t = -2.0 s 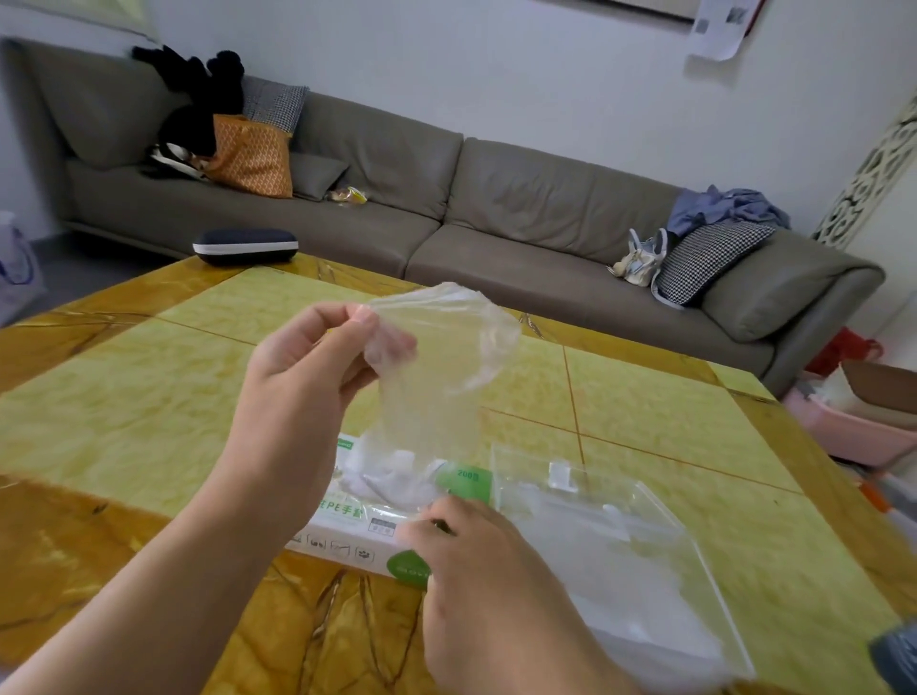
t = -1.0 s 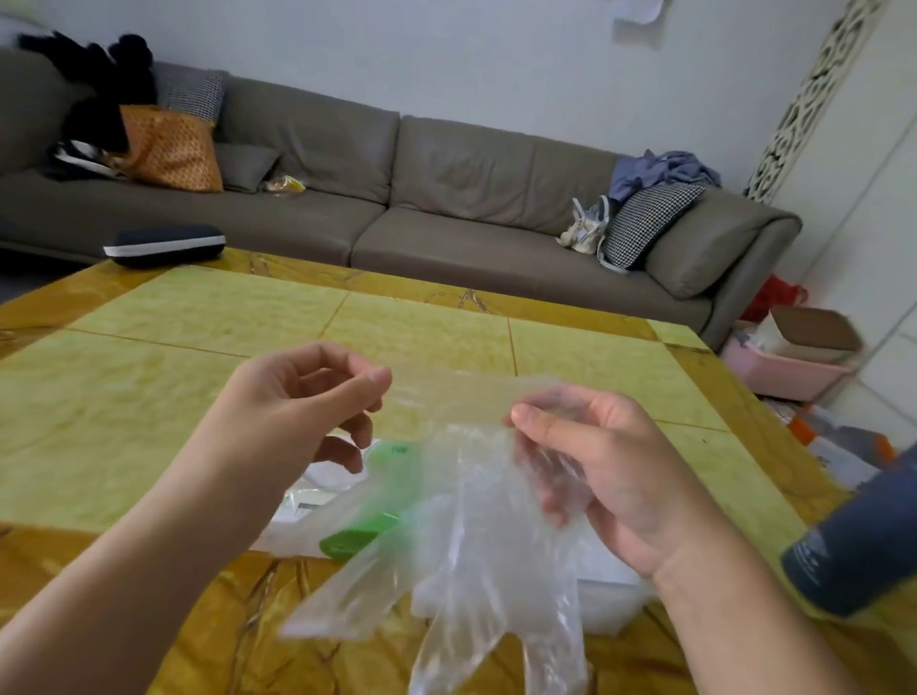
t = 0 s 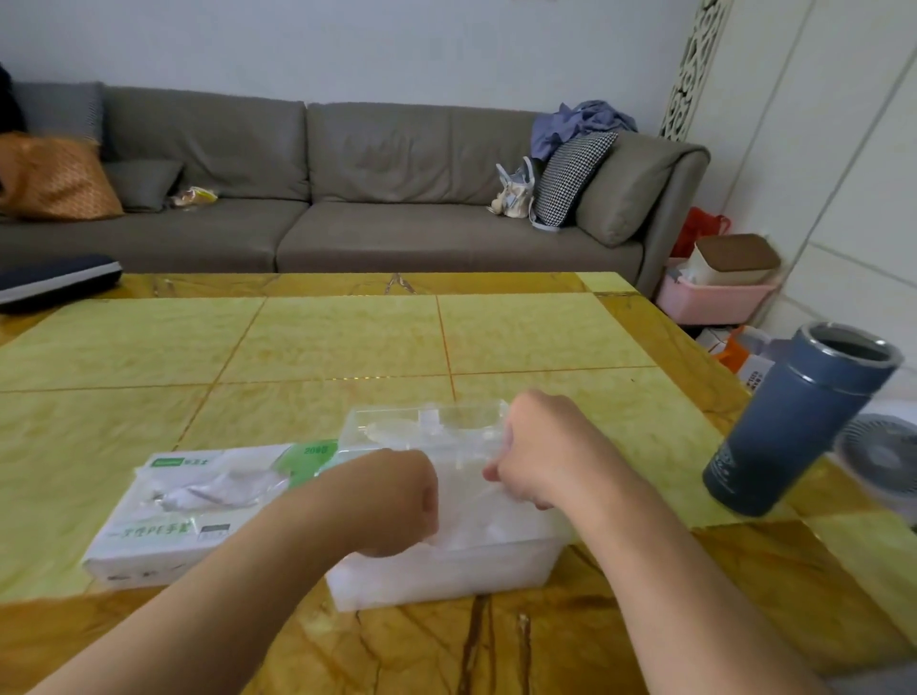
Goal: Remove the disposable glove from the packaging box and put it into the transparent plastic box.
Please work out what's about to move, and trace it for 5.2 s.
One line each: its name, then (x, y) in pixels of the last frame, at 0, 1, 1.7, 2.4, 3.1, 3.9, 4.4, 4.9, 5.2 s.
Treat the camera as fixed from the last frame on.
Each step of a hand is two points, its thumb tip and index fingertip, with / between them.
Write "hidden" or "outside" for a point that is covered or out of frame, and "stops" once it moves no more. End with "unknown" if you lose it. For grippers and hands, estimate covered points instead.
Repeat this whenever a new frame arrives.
clear disposable glove: (461, 487) (449, 517) (447, 531) (450, 520) hidden hidden hidden hidden hidden
clear disposable glove: (222, 492) (222, 492) (222, 492) (222, 492) (213, 491) (203, 491) (223, 482) (228, 487) (223, 460)
left hand: (431, 518)/(433, 520) (432, 541)/(428, 537) (400, 546)/(431, 484) (432, 550)/(408, 538) (241, 452)/(245, 447) (211, 432)/(210, 431) (209, 425)/(212, 436) (232, 447)/(225, 466) (231, 418)/(236, 424)
right hand: (504, 466)/(521, 463) (480, 516)/(465, 506) (486, 550)/(471, 524) (482, 546)/(467, 493) (414, 447)/(386, 447) (268, 551)/(214, 520) (269, 549)/(208, 521) (279, 550)/(217, 518) (278, 556)/(220, 539)

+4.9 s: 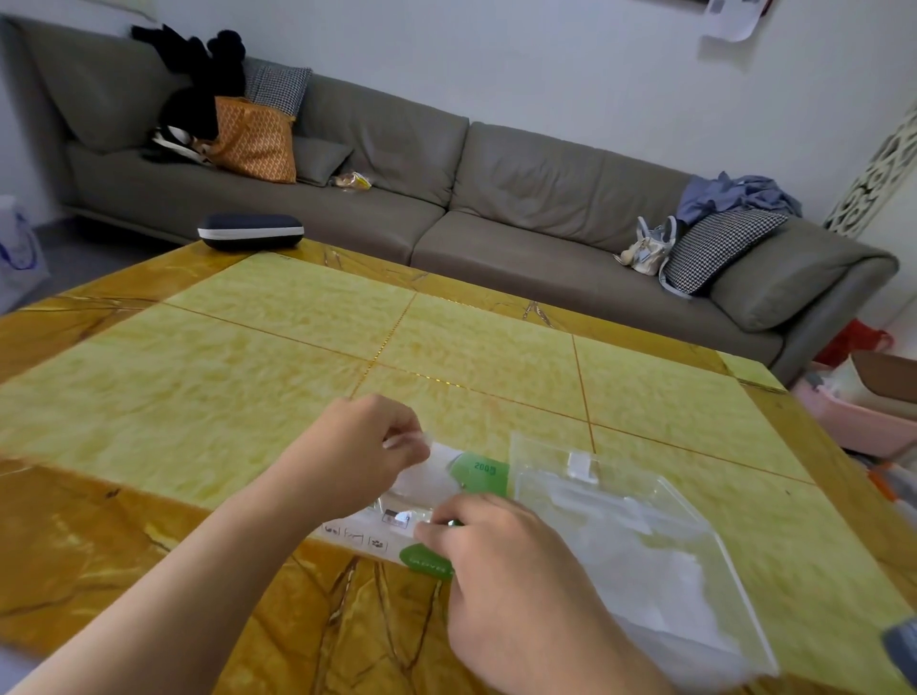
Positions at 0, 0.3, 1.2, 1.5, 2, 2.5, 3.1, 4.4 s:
clear disposable glove: (420, 476) (434, 452) (502, 481) (498, 490) (483, 462) (559, 518) (648, 551) (656, 590)
left hand: (430, 440)/(421, 455) (447, 414)/(454, 423) (493, 400)/(468, 410) (507, 414)/(506, 440) (465, 378)/(476, 399) (488, 420)/(483, 444) (626, 538)/(608, 524) (612, 627)/(602, 590)
right hand: (468, 558)/(410, 504) (468, 564)/(410, 525) (563, 426)/(563, 426) (557, 436)/(557, 445) (604, 435)/(605, 449) (629, 451)/(639, 461) (706, 545)/(700, 559) (730, 560)/(734, 554)

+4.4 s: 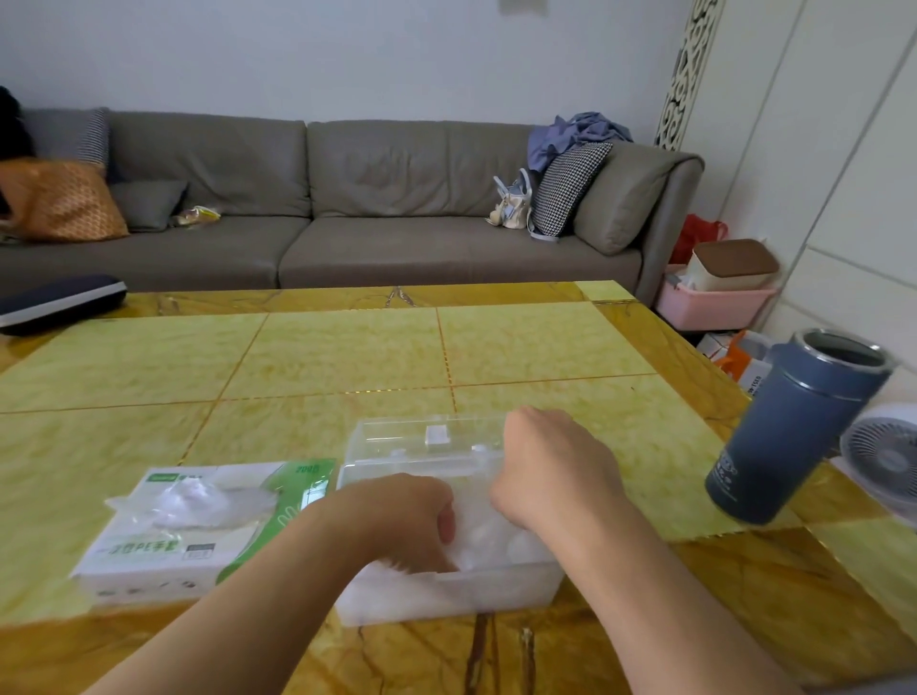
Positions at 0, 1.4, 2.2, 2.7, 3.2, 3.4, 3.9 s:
clear disposable glove: (480, 523) (449, 526) (460, 513) hidden hidden hidden hidden
clear disposable glove: (201, 503) (201, 503) (201, 503) (201, 503) (184, 498) (145, 482) (169, 433)
left hand: (456, 571)/(450, 540) (408, 555)/(405, 557) (415, 539)/(417, 533) (207, 472)/(221, 454) (197, 435)/(206, 444) (149, 406)/(162, 409) (81, 371)/(104, 374)
right hand: (529, 472)/(523, 467) (500, 541)/(492, 545) (470, 534)/(476, 530) (372, 468)/(353, 446) (245, 598)/(190, 546) (237, 596)/(183, 542) (307, 507)/(244, 535)

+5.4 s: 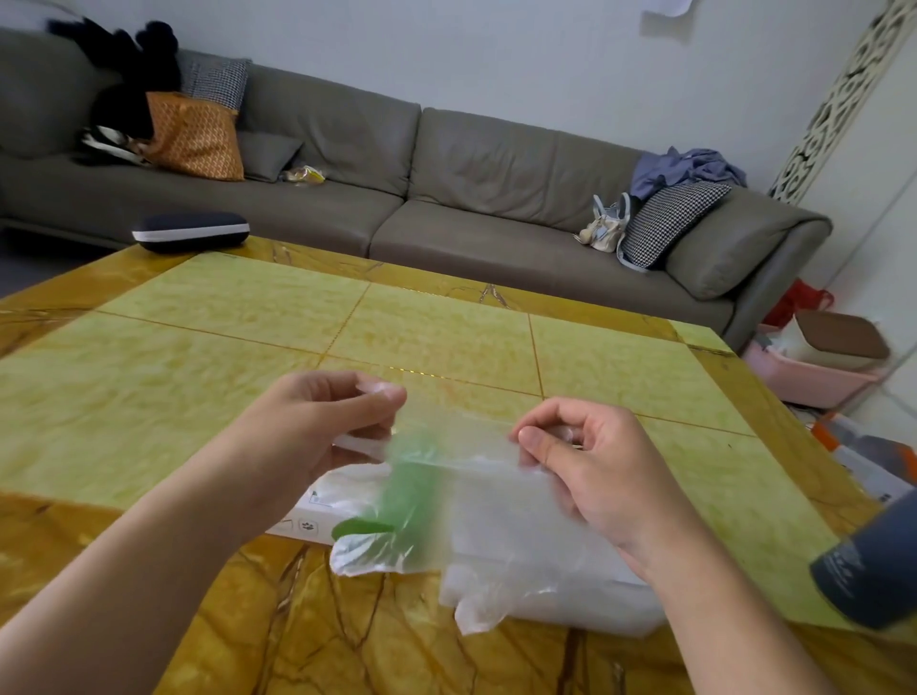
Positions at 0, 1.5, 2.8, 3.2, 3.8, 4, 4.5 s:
clear disposable glove: (458, 502) (473, 502) (622, 532) (583, 552) (568, 563) (570, 574) (575, 551)
left hand: (401, 399)/(396, 418) (375, 378)/(381, 364) (564, 579)/(563, 535) (577, 568)/(566, 561) (543, 537)/(539, 558) (544, 555)/(538, 563) (512, 550)/(512, 571)
right hand: (531, 433)/(522, 442) (531, 429)/(523, 439) (638, 459)/(674, 477) (594, 517)/(578, 528) (560, 576)/(555, 564) (574, 562)/(564, 560) (612, 552)/(600, 554)

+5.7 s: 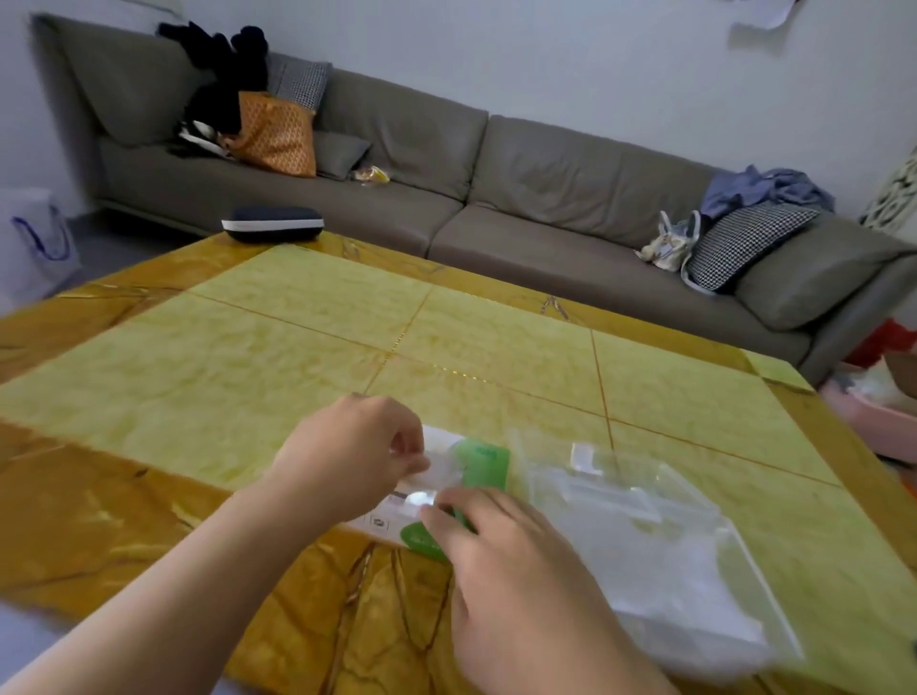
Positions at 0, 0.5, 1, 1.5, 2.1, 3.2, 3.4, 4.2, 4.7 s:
clear disposable glove: (430, 470) (425, 436) (438, 355) (462, 395) (525, 441) (599, 538) (590, 537) (589, 512) (587, 524)
left hand: (432, 450)/(418, 455) (450, 422)/(435, 416) (405, 319)/(431, 322) (424, 336)/(451, 380) (451, 363)/(452, 392) (601, 454)/(591, 437) (553, 449)/(546, 454) (594, 470)/(570, 455) (530, 421)/(551, 438)
right hand: (461, 566)/(409, 476) (450, 563)/(409, 480) (455, 569)/(413, 492) (494, 524)/(456, 521) (626, 413)/(616, 415) (656, 479)/(652, 476) (651, 465)/(650, 469) (636, 476)/(635, 477) (643, 461)/(638, 484)

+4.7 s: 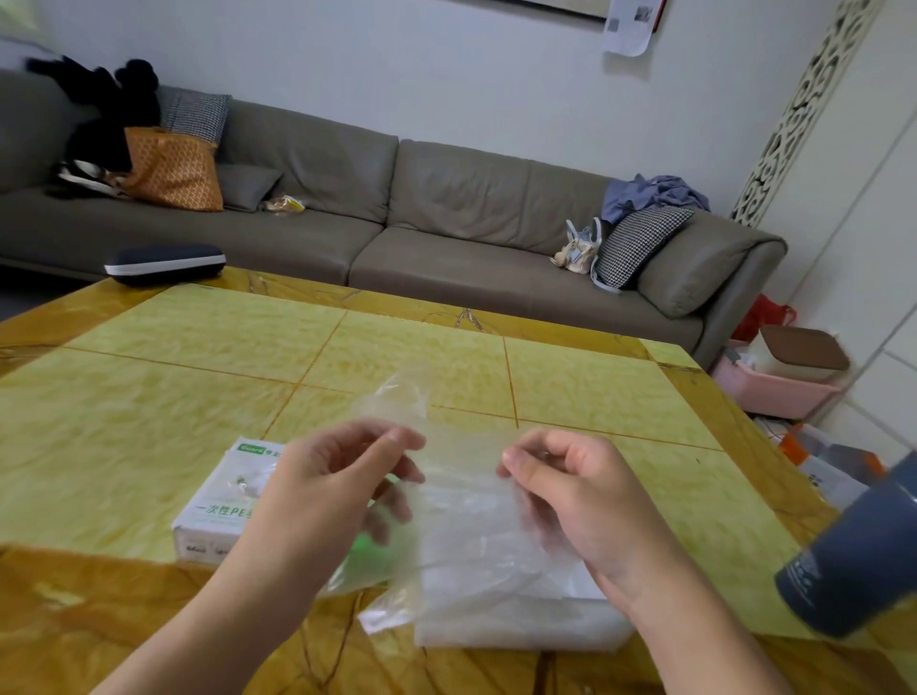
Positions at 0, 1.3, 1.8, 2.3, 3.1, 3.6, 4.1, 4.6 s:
clear disposable glove: (458, 523) (568, 561) (525, 568) (524, 562) (531, 572) (532, 569) (553, 595) (554, 586)
left hand: (398, 435)/(419, 448) (520, 597)/(528, 562) (539, 596)/(535, 561) (520, 590)/(510, 579) (512, 575)/(517, 568) (509, 586)/(498, 588) (542, 574)/(518, 614) (505, 570)/(511, 567)
right hand: (509, 456)/(507, 478) (597, 484)/(625, 499) (536, 574)/(549, 575) (534, 580)/(559, 597) (559, 577)/(550, 580) (557, 579)/(553, 568) (560, 566)/(556, 569) (557, 545)/(557, 543)

